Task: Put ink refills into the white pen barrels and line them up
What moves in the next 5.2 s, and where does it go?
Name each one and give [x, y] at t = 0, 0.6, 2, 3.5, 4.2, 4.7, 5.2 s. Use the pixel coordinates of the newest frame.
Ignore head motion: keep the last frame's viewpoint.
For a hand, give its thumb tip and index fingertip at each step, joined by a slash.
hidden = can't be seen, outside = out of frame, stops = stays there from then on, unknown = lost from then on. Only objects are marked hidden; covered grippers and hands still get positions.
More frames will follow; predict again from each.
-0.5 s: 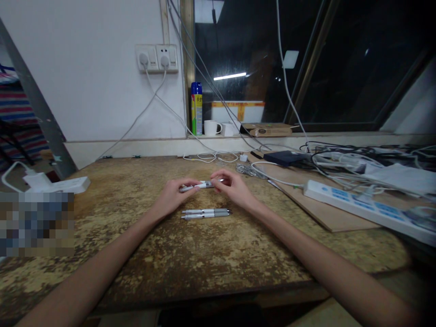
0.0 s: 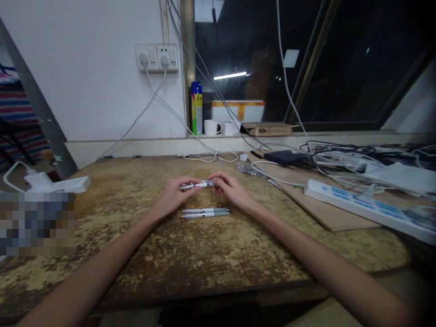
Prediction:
white pen with grey grip: [200, 185] [200, 186] [201, 185] [214, 172] [220, 169] stops
left hand: [201, 188]/[204, 185] [200, 189]/[204, 185] [202, 187]/[205, 186] [183, 172]/[191, 176] [186, 175]/[193, 180] stops
right hand: [213, 180]/[209, 181] [212, 181]/[207, 184] [210, 183]/[207, 183] [224, 147]/[214, 158] [232, 150]/[229, 158] [234, 149]/[229, 155] [234, 148]/[228, 154]

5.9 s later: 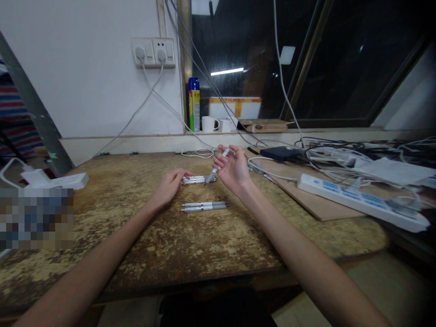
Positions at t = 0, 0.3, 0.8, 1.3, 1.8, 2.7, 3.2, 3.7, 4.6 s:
white pen with grey grip: [219, 163] [219, 163] [220, 163] [220, 163] [220, 163] [216, 164] [200, 181] [204, 199] [204, 201]
left hand: [184, 171]/[192, 177] [185, 171]/[193, 177] [185, 172]/[193, 178] [186, 172]/[193, 178] [186, 172]/[194, 179] [189, 170]/[194, 170] [192, 175]/[191, 178] [193, 200]/[193, 202] [186, 179]/[190, 182]
right hand: [229, 144]/[224, 148] [228, 143]/[224, 148] [230, 142]/[224, 146] [232, 142]/[226, 146] [233, 141]/[225, 146] [217, 149]/[217, 155] [200, 180]/[201, 182] [212, 203]/[211, 202] [213, 182]/[210, 179]

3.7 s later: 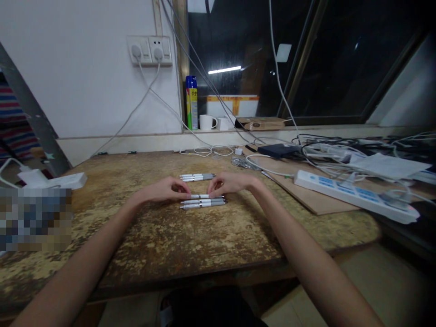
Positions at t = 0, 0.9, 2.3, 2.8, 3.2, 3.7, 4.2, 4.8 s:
white pen with grey grip: [198, 179] [197, 179] [192, 177] [192, 176] [193, 176] [193, 174] [193, 173] [188, 172]
left hand: [191, 198]/[191, 199] [184, 177]/[188, 180] [188, 179]/[188, 179] [187, 177]/[187, 186] [190, 178]/[191, 184] [189, 175]/[192, 175] stops
right hand: [210, 200]/[209, 199] [211, 179]/[208, 177] [198, 179]/[197, 182] [202, 179]/[197, 180] [196, 179]/[198, 177] [196, 174]/[195, 175] [195, 172]/[195, 172] [199, 170]/[198, 168]

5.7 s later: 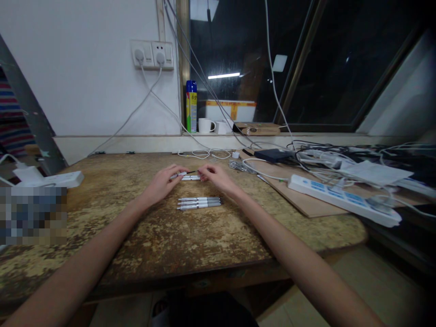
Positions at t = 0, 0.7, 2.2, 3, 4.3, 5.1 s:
white pen with grey grip: [179, 174] [169, 171] [171, 170] [172, 170] [176, 172] [184, 174]
thin black ink refill: [193, 172] [199, 158] [199, 165] [197, 166] [189, 169] hidden
left hand: [184, 176]/[190, 173] [174, 172]/[177, 167] [178, 170]/[180, 168] [179, 170]/[180, 168] [182, 172]/[183, 171] [185, 175]/[187, 175]
right hand: [199, 169]/[199, 175] [207, 160]/[207, 161] [210, 159]/[209, 171] [208, 161]/[208, 173] [207, 164]/[203, 163] [193, 174]/[193, 171]

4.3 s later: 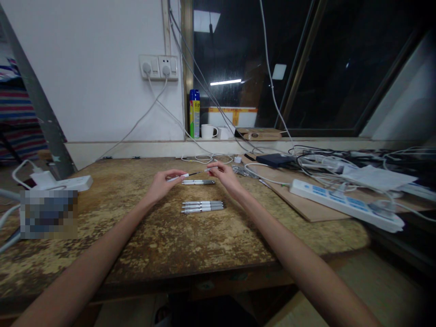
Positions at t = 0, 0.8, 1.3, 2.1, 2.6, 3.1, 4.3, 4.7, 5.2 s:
white pen with grey grip: [181, 176] [189, 178] [192, 181] [192, 180] [191, 180] [185, 178] [217, 172] stops
left hand: [186, 177]/[188, 176] [189, 180]/[191, 179] [192, 181]/[194, 180] [193, 181]/[194, 180] [191, 179]/[192, 181] [187, 172]/[184, 171] [189, 177]/[194, 182] [187, 178]/[189, 187] [186, 178]/[187, 189]
right hand: [210, 169]/[207, 168] [197, 178]/[197, 176] [200, 176]/[196, 176] [200, 176]/[197, 178] [197, 178]/[196, 180] [191, 181]/[191, 189] [226, 153]/[226, 161] [229, 151]/[228, 162] [231, 151]/[230, 160]

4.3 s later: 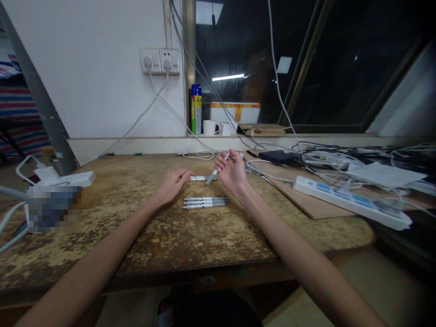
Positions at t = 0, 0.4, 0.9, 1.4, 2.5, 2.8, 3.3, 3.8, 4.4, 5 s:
white pen with grey grip: [219, 168] [219, 167] [219, 167] [222, 165] [222, 165] [216, 167] [198, 179] [200, 177] [201, 194] [203, 196]
left hand: [190, 173]/[195, 178] [189, 173]/[191, 182] [188, 174]/[188, 185] [189, 176]/[189, 187] [190, 175]/[191, 185] [188, 169]/[192, 172] [196, 176]/[193, 177] [188, 172]/[184, 181] [192, 196]/[191, 197] [191, 188]/[191, 191]
right hand: [229, 148]/[228, 157] [231, 147]/[231, 157] [233, 147]/[233, 156] [235, 146]/[234, 155] [234, 145]/[231, 153] [213, 154]/[212, 153] [198, 174]/[198, 179] [210, 173]/[208, 180] [211, 195]/[211, 197] [212, 184]/[211, 185]

